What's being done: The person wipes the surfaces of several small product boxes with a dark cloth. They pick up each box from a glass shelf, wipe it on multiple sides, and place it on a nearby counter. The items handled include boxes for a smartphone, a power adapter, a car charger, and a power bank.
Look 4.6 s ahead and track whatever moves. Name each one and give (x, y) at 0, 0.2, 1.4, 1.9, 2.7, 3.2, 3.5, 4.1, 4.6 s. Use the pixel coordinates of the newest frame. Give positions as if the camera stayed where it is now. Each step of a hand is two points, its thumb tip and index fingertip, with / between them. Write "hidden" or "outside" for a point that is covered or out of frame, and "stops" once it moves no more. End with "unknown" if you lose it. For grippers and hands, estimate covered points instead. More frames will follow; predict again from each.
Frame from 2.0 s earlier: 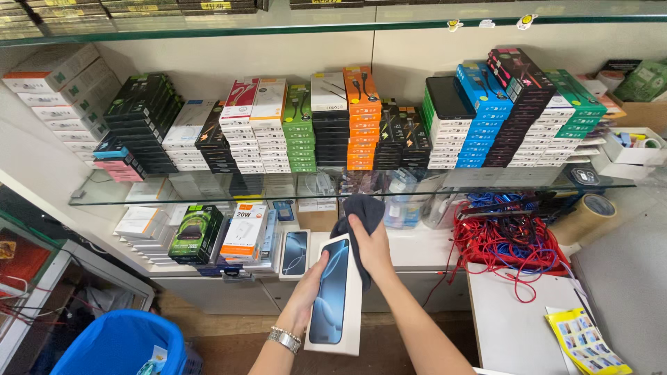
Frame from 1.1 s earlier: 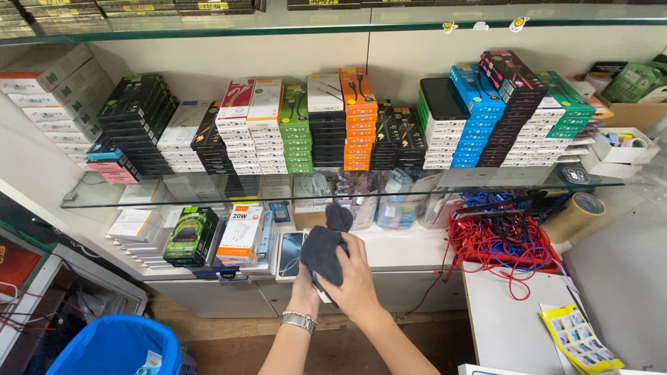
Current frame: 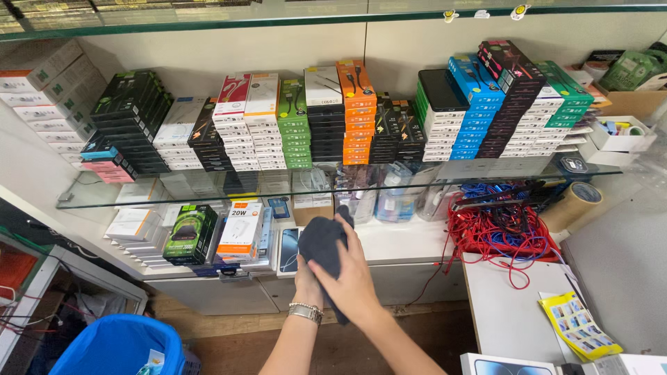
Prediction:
dark cloth: (321, 243) (326, 233) (376, 217) (317, 277) (352, 261) (311, 235) (305, 246) (315, 223) (303, 251)
white iPhone box with blue screen picture: (321, 281) (314, 262) (338, 300) (295, 254) (301, 263) (306, 276) (296, 278) (323, 294) (301, 287)
left hand: (300, 255)/(320, 245) (302, 255)/(321, 245) (311, 246)/(346, 244) (260, 232)/(296, 223) (247, 232)/(277, 219) (267, 225)/(301, 217) (259, 229)/(297, 223) (292, 241)/(322, 235) (273, 242)/(298, 239)
right hand: (315, 261)/(332, 235) (322, 246)/(339, 230) (366, 215)/(371, 217) (310, 292)/(310, 268) (345, 267)/(350, 276) (303, 253)/(308, 230) (301, 267)/(301, 241) (317, 232)/(327, 215) (298, 270)/(303, 249)

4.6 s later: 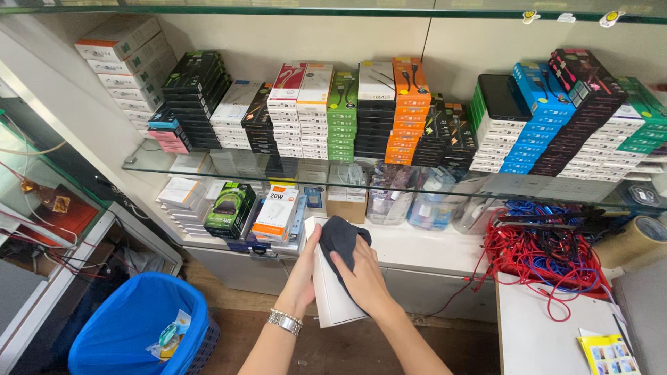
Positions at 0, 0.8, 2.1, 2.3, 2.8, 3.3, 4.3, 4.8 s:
dark cloth: (342, 242) (344, 246) (392, 254) (395, 239) (402, 256) (393, 250) (376, 170) (381, 172)
white iPhone box with blue screen picture: (333, 276) (328, 273) (346, 279) (371, 293) (355, 250) (358, 252) (336, 229) (401, 248)
left hand: (315, 227)/(338, 229) (318, 230)/(330, 219) (350, 259)/(347, 238) (376, 271)/(378, 258) (367, 278)/(362, 237) (348, 229)/(354, 225) (325, 210)/(331, 210) (383, 223)/(387, 227)
right hand: (334, 258)/(341, 239) (337, 268)/(353, 247) (391, 245)/(385, 241) (395, 233)/(400, 221) (392, 251)/(394, 242) (382, 255)/(394, 245) (355, 188)/(363, 168) (411, 237)/(414, 230)

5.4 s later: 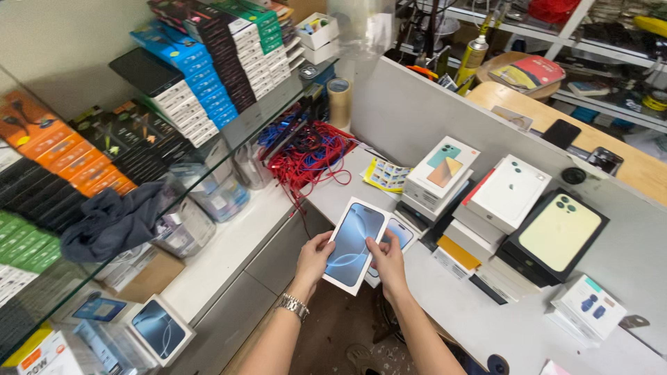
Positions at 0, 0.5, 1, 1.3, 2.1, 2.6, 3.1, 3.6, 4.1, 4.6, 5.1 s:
dark cloth: (117, 222) (117, 222) (117, 222) (117, 222) (117, 222) (117, 222) (117, 222) (115, 314) (139, 269) (156, 263) (146, 314)
white iPhone box with blue screen picture: (354, 245) (393, 243) (391, 241) (391, 241) hidden hidden hidden hidden hidden hidden hidden
white iPhone box with dark blue screen picture: (159, 329) (159, 329) (159, 329) (159, 329) (159, 329) (170, 324) (141, 327) (105, 347) (176, 316) (183, 325) (151, 349)
left hand: (333, 243)/(333, 234) (374, 238)/(373, 229) (339, 224)/(339, 220) (278, 240)/(278, 234) (171, 363)/outside (167, 361)/(178, 355) (105, 343)/(127, 326) outside/(84, 335) (144, 318)/(154, 308) (186, 320)/(157, 306) (172, 356)/(134, 334)
right hand: (369, 240)/(379, 231) (401, 248)/(414, 244) (345, 225)/(343, 222) (283, 239)/(279, 238) (189, 329)/(194, 325) (192, 323)/(197, 324) (119, 270)/(136, 263) (108, 333)/(102, 308) (129, 288)/(139, 253) (141, 268)/(152, 246) (113, 317)/(119, 297)

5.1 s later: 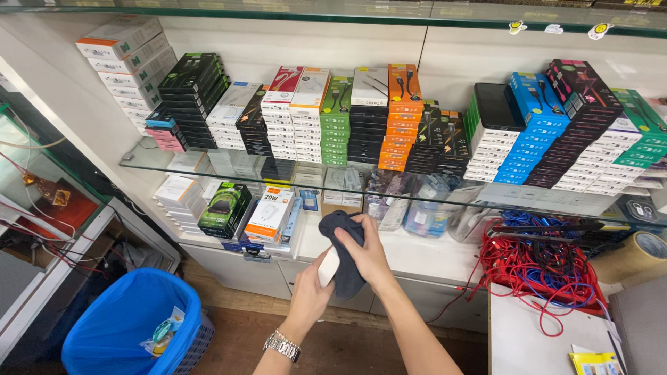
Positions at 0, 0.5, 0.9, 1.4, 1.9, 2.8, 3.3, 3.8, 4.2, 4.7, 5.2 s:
dark cloth: (343, 246) (344, 254) (378, 239) (371, 267) (386, 226) (380, 204) (352, 221) (389, 206) (373, 264) (336, 246) (401, 254)
white iPhone box with dark blue screen picture: (328, 267) (328, 266) (344, 279) (316, 235) (341, 268) (361, 257) (331, 218) (355, 248) (308, 213) (318, 213) (338, 234)
left hand: (331, 284)/(330, 249) (334, 281)/(329, 249) (344, 263)/(341, 245) (297, 211)/(300, 206) (327, 239)/(340, 243) (360, 233)/(367, 223) (330, 203)/(344, 200) (347, 215)/(349, 215) (279, 195)/(287, 191) (315, 206)/(339, 214) (315, 209)/(340, 214)
right hand: (339, 233)/(348, 225) (342, 237)/(351, 231) (389, 220)/(379, 223) (380, 252)/(373, 246) (394, 204)/(389, 201) (375, 210)/(384, 200) (345, 224)/(368, 205) (386, 200)/(380, 199) (378, 246)/(371, 235) (324, 261)/(346, 230) (387, 262)/(401, 239)

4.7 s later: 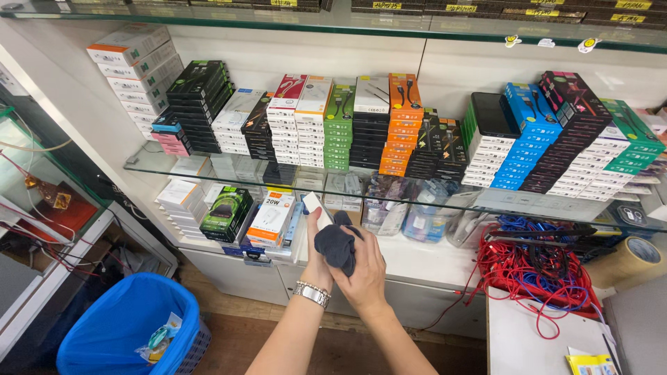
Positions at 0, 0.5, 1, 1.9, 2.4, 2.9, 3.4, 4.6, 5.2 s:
dark cloth: (337, 244) (399, 251) (347, 217) (367, 175) stops
white iPhone box with dark blue screen picture: (317, 214) (339, 234) (351, 274) (335, 212) (398, 235) (495, 346) outside outside outside
left hand: (315, 206)/(338, 214) (315, 209)/(339, 214) (326, 230)/(356, 236) (319, 212)/(319, 199) (386, 228)/(381, 220) (456, 321)/(453, 315) outside/(495, 372) outside outside
right hand: (325, 258)/(346, 228) (386, 259)/(398, 237) (342, 234)/(353, 208) (356, 182)/(357, 169) (416, 230)/(412, 224) (512, 363)/(524, 372) outside outside outside

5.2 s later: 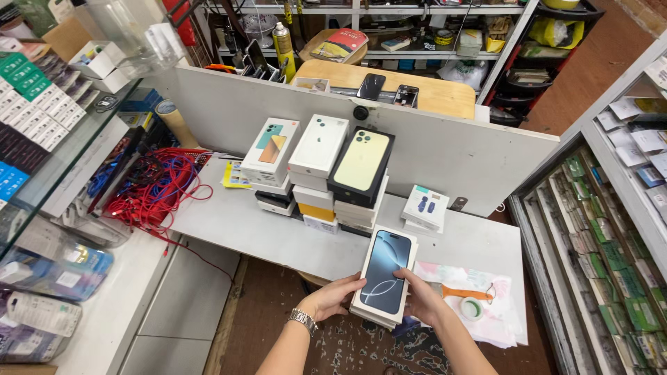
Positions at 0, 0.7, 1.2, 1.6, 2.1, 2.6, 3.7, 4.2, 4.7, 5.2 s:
white iPhone box with blue screen picture: (375, 317) (428, 275) (429, 269) (430, 265) (431, 259) (400, 260) (421, 239) (421, 239) hidden hidden
white iPhone box with dark blue screen picture: (386, 273) (415, 241) (433, 206) (433, 206) (419, 227) (401, 224) (419, 203) (419, 203) hidden hidden
white iPhone box with blue oval picture: (373, 323) (399, 300) hidden hidden hidden (387, 277) hidden hidden hidden hidden
small white and teal accessory box: (425, 206) (425, 206) (434, 208) (461, 213) (464, 216) (464, 216) (464, 216) (464, 216) hidden hidden
left hand: (364, 280)/(364, 274) (382, 245)/(371, 249) (429, 189)/(417, 196) (456, 201)/(444, 211) (390, 212)/(388, 214) (383, 250)/(354, 247) (323, 218)/(319, 212) (259, 240)/(255, 234) (131, 315)/(128, 309) outside
right hand: (398, 272)/(391, 279) (434, 223)/(440, 230) (447, 216)/(451, 220) (469, 221)/(469, 221) (417, 228)/(414, 239) (407, 223)/(397, 231) (381, 185)/(373, 201) (277, 221)/(277, 230) (149, 292)/(155, 297) outside

